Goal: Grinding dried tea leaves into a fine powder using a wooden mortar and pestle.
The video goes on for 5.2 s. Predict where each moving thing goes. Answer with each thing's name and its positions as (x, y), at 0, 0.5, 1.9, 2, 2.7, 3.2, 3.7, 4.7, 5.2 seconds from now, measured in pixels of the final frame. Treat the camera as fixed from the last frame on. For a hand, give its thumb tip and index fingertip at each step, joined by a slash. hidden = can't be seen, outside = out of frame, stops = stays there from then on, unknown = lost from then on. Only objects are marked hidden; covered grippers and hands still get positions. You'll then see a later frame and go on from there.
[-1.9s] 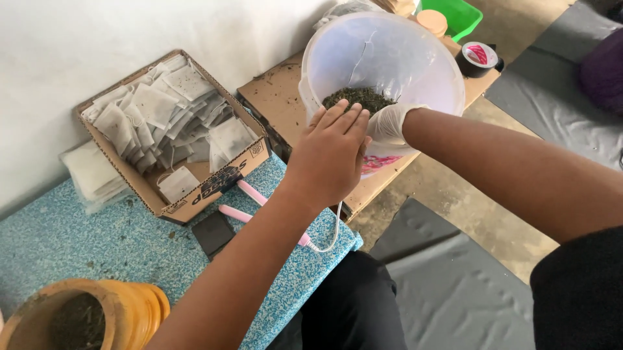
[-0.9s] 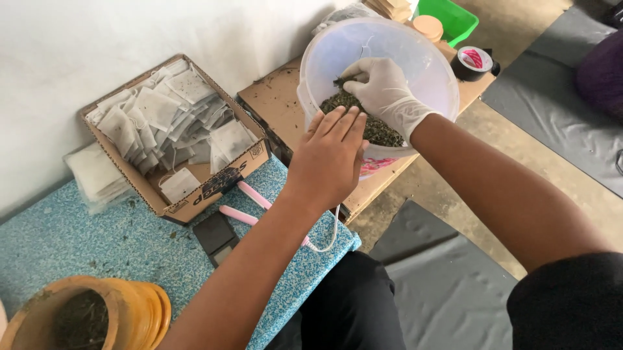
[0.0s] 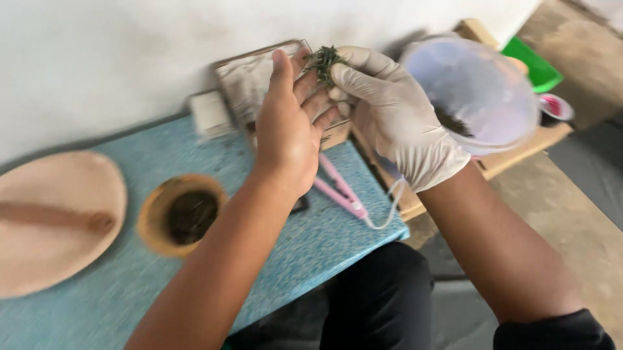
pinch of dried tea leaves: (325, 63) (199, 195) hidden hidden hidden hidden hidden hidden hidden
wooden pestle: (44, 217) (44, 217) (59, 217) (45, 220) (218, 150) (179, 171) (194, 117) (190, 131) (183, 164)
left hand: (274, 56)/(313, 46) (115, 180)/(142, 155) (34, 272)/(27, 240) (40, 275)/(22, 243) (221, 256)/(153, 211) (227, 243)/(155, 202) (232, 249)/(161, 215) (225, 244)/(154, 208) (227, 242)/(155, 206)
right hand: (339, 71)/(338, 57) (196, 200)/(181, 194) (78, 243)/(74, 221) (62, 248)/(52, 218) (195, 121)/(190, 97) (111, 151)/(132, 143) (149, 63)/(184, 106) (145, 74)/(173, 84) (124, 135)/(142, 136)

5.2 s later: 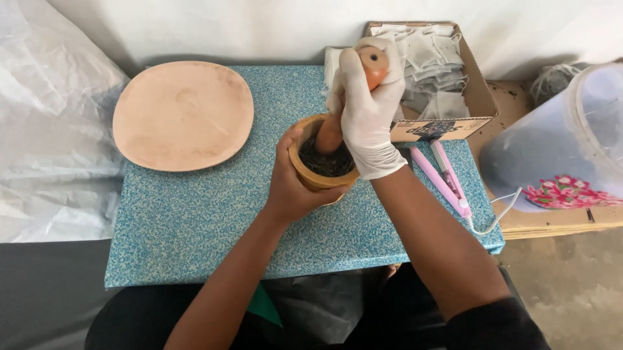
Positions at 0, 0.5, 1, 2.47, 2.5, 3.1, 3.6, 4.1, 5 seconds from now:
wooden pestle: (349, 102) (358, 111) (343, 121) (344, 103) (342, 104) (354, 117) (349, 111) (359, 119) (329, 120)
left hand: (344, 190)/(302, 129) (346, 191)/(294, 123) (350, 188)/(310, 123) (348, 187)/(309, 122) (348, 187)/(309, 121) (346, 189)/(304, 125) (350, 185)/(298, 117) (353, 183)/(318, 118) (354, 181)/(316, 119)
right hand: (346, 51)/(352, 59) (336, 57)/(346, 60) (333, 86)/(339, 88) (338, 55)/(344, 62) (339, 49)/(347, 57) (342, 81)/(348, 82) (351, 64)/(347, 61) (349, 83)/(355, 90) (301, 88)/(312, 86)

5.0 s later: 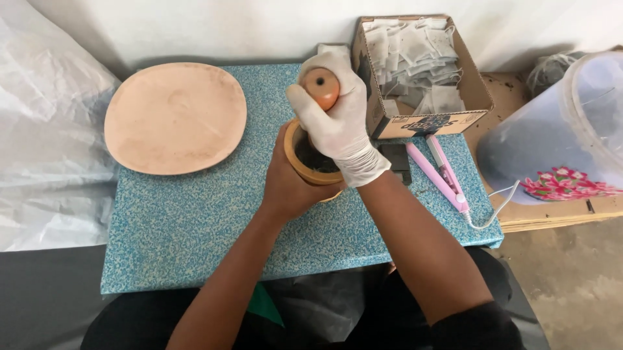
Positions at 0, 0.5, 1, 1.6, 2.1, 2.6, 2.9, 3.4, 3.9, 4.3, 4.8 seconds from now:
wooden pestle: (319, 119) (350, 113) (339, 110) (368, 94) (343, 114) (344, 122) (358, 100) (328, 113) (345, 115) (322, 115) (344, 119)
left hand: (348, 179)/(308, 118) (347, 182)/(308, 117) (346, 183)/(308, 118) (345, 183)/(308, 117) (347, 181)/(311, 115) (346, 194)/(307, 124) (345, 182)/(307, 118) stops
right hand: (290, 87)/(301, 84) (368, 48)/(364, 68) (296, 70)/(309, 83) (396, 37)/(392, 48) (334, 73)/(335, 84) (327, 92)/(331, 96) (346, 61)/(353, 65) (314, 74)/(318, 84) (328, 74)/(333, 82) (303, 72)/(310, 80) (329, 76)/(333, 82)

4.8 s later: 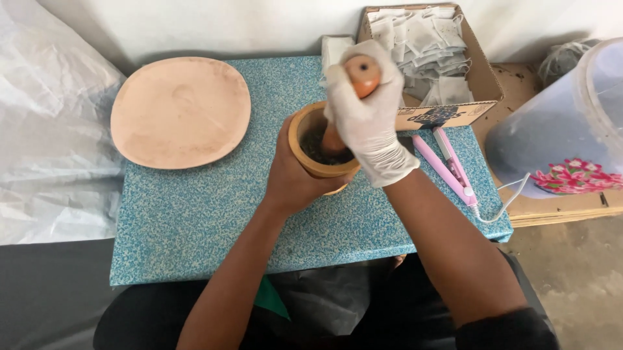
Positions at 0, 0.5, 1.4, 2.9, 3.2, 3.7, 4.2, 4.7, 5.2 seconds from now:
wooden pestle: (348, 109) (328, 97) (332, 94) (328, 115) (366, 118) (331, 94) (378, 100) (368, 87) (359, 107)
right hand: (333, 65)/(336, 71) (312, 45)/(317, 58) (308, 53)/(316, 52) (302, 78)/(313, 88) (357, 82)/(361, 89) (319, 47)/(327, 60) (376, 51)/(380, 62) (358, 36)/(366, 30) (354, 63)/(354, 71)

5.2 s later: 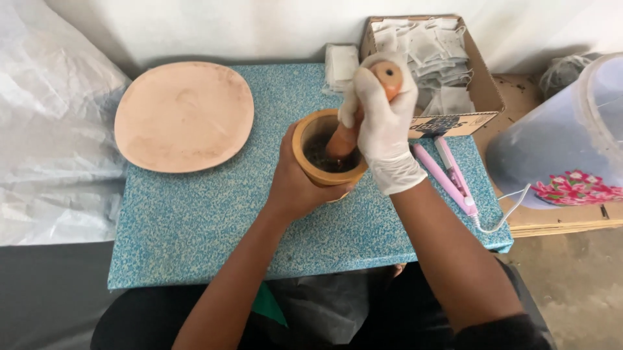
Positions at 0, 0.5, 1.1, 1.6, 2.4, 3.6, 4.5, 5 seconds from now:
wooden pestle: (362, 115) (345, 113) (350, 119) (336, 127) (364, 98) (339, 123) (358, 120) (348, 123)
right hand: (358, 71)/(359, 79) (327, 78)/(335, 86) (338, 82)/(342, 87) (313, 93)/(321, 99) (354, 62)/(360, 63) (311, 90)/(323, 92) (343, 86)/(349, 85) (323, 84)/(337, 97)

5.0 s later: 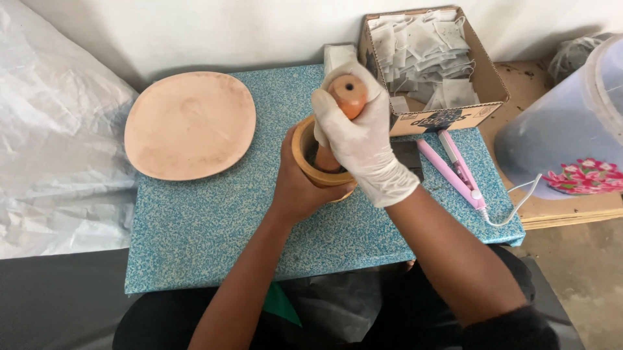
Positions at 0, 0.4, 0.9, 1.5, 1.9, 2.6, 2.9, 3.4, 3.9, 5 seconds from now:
wooden pestle: (338, 126) (340, 112) (335, 104) (351, 107) (360, 111) (338, 120) (336, 108) (322, 101) (342, 97) (346, 111)
right hand: (309, 90)/(325, 102) (322, 58)/(329, 67) (316, 55)/(326, 65) (331, 63)/(341, 75) (348, 60)/(356, 71) (313, 78)/(323, 91) (318, 54)/(324, 58) (293, 54)/(306, 63) (322, 58)/(333, 66) (325, 72)/(335, 74)

